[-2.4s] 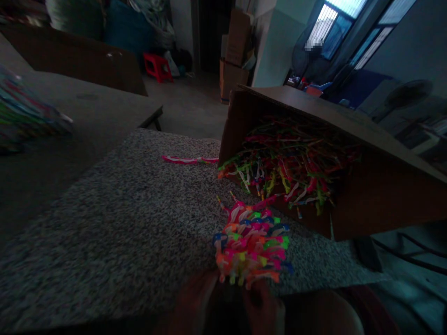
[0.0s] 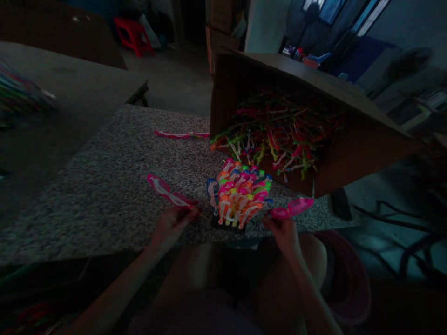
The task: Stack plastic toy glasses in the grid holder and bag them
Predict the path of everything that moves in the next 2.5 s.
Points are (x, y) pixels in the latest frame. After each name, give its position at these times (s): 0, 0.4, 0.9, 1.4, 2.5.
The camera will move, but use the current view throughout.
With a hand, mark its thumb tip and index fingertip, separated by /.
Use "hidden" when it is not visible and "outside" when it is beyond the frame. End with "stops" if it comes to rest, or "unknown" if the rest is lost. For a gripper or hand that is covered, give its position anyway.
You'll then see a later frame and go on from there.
pink and white toy glasses: (170, 193) (193, 194) (175, 162) (192, 164) (180, 190)
pink and white toy glasses: (292, 208) (276, 212) (273, 177) hidden hidden
left hand: (198, 212)/(195, 208) (199, 226)/(195, 216) (184, 192)/(182, 186) (192, 188)/(192, 183) (199, 219)/(195, 212)
right hand: (263, 217)/(265, 217) (255, 232)/(258, 229) (273, 200)/(273, 197) (242, 149)/(240, 147) (263, 205)/(274, 205)

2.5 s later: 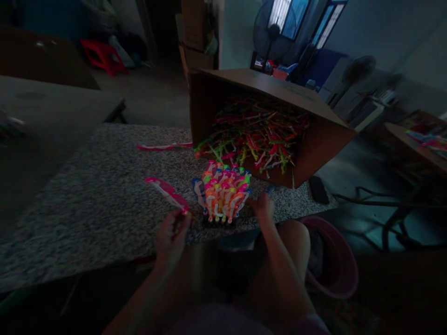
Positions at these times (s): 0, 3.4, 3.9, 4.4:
right hand: (249, 201)/(259, 199) (315, 242)/(315, 241) (323, 244)/(322, 248) (294, 265)/(297, 252)

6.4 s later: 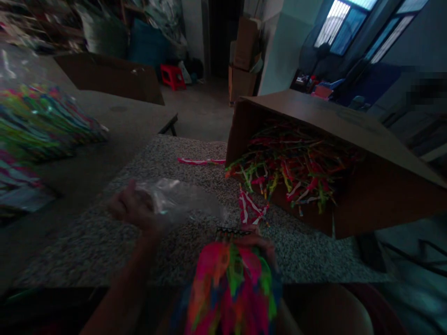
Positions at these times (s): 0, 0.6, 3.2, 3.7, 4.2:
black grid holder filled with colorful toy glasses: hidden (227, 285) hidden (231, 240) (230, 232)
clear plastic bag: hidden (236, 208) hidden (233, 284) (230, 284)

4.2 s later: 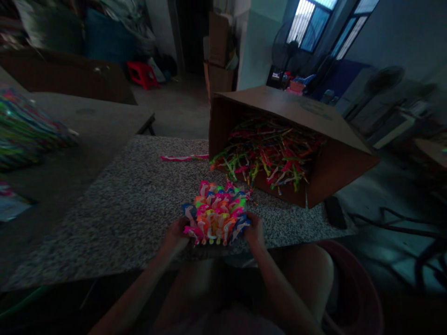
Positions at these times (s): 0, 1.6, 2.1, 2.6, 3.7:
black grid holder filled with colorful toy glasses: (218, 216) hidden hidden (194, 190) (194, 190)
clear plastic bag: (218, 244) hidden hidden (221, 170) (159, 181)
white paper label: hidden hidden hidden (307, 196) (181, 168)

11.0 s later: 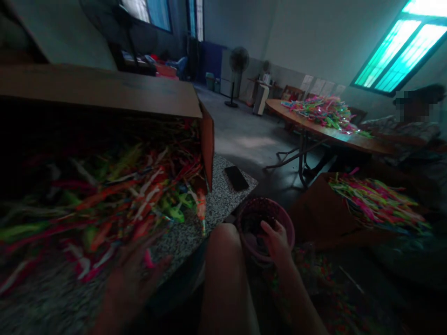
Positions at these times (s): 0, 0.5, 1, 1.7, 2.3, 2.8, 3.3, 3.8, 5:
empty black grid holder: (260, 219) (104, 307) outside outside outside outside stops
orange and white toy glasses: hidden hidden outside outside outside outside (33, 244) hidden outside
magenta toy glasses: hidden hidden hidden hidden (33, 326) outside outside (100, 295) outside
right hand: (260, 223)/(260, 217) (268, 229)/(273, 228) (102, 305)/(98, 296) (123, 289)/(120, 279) (123, 280)/(137, 259) (148, 246)/(131, 239) (138, 230)/(147, 224) unknown

